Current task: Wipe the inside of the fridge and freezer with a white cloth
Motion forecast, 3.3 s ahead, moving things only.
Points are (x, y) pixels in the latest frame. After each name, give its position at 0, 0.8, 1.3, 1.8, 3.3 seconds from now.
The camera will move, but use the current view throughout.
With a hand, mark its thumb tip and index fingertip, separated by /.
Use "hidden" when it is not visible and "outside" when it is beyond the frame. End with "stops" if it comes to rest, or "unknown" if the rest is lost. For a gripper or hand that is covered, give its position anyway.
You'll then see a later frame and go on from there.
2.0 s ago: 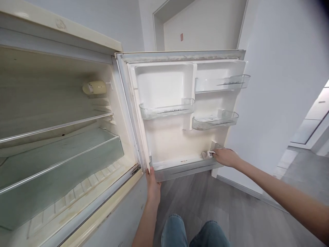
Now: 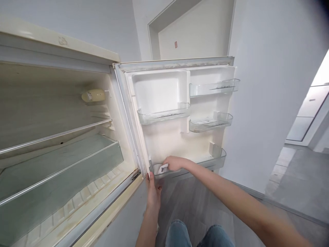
white cloth: (161, 168) (200, 156) (178, 163) (164, 165) (222, 173)
right hand: (172, 167)/(165, 171) (208, 155)/(201, 157) (187, 166)/(183, 167) (164, 156)/(164, 160) (225, 162)/(214, 158)

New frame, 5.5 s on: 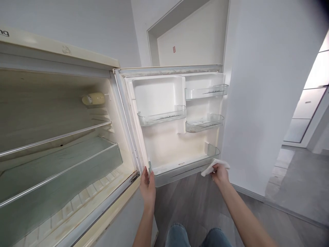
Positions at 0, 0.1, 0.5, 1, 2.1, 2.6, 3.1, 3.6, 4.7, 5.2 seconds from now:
white cloth: (214, 167) (217, 165) (219, 163) hidden (158, 210) (166, 216) (150, 158) (132, 91) (143, 169) (146, 184)
left hand: (151, 172)/(145, 168) (151, 172)/(145, 168) (151, 172)/(145, 168) (152, 171)/(145, 167) (154, 220)/(153, 210) (155, 206)/(161, 207) unknown
right hand: (214, 164)/(217, 163) (216, 163)/(218, 161) (222, 156)/(220, 154) unknown

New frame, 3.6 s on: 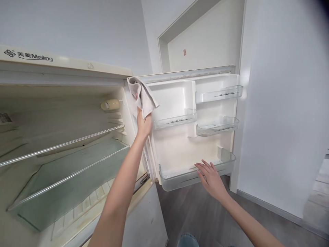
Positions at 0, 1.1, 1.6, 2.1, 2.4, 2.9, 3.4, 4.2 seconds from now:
white cloth: (143, 96) (153, 171) (156, 187) (195, 204) (226, 219) (278, 188) (264, 70) (252, 131)
left hand: (150, 107)/(141, 95) (161, 176)/(158, 171) (157, 186)/(157, 181) unknown
right hand: (197, 171)/(193, 166) (198, 173)/(193, 165) (198, 175)/(193, 169) (224, 184)/(220, 174) (250, 218)/(232, 215) (295, 184)/(285, 176) (268, 62)/(265, 62) (254, 125)/(247, 123)

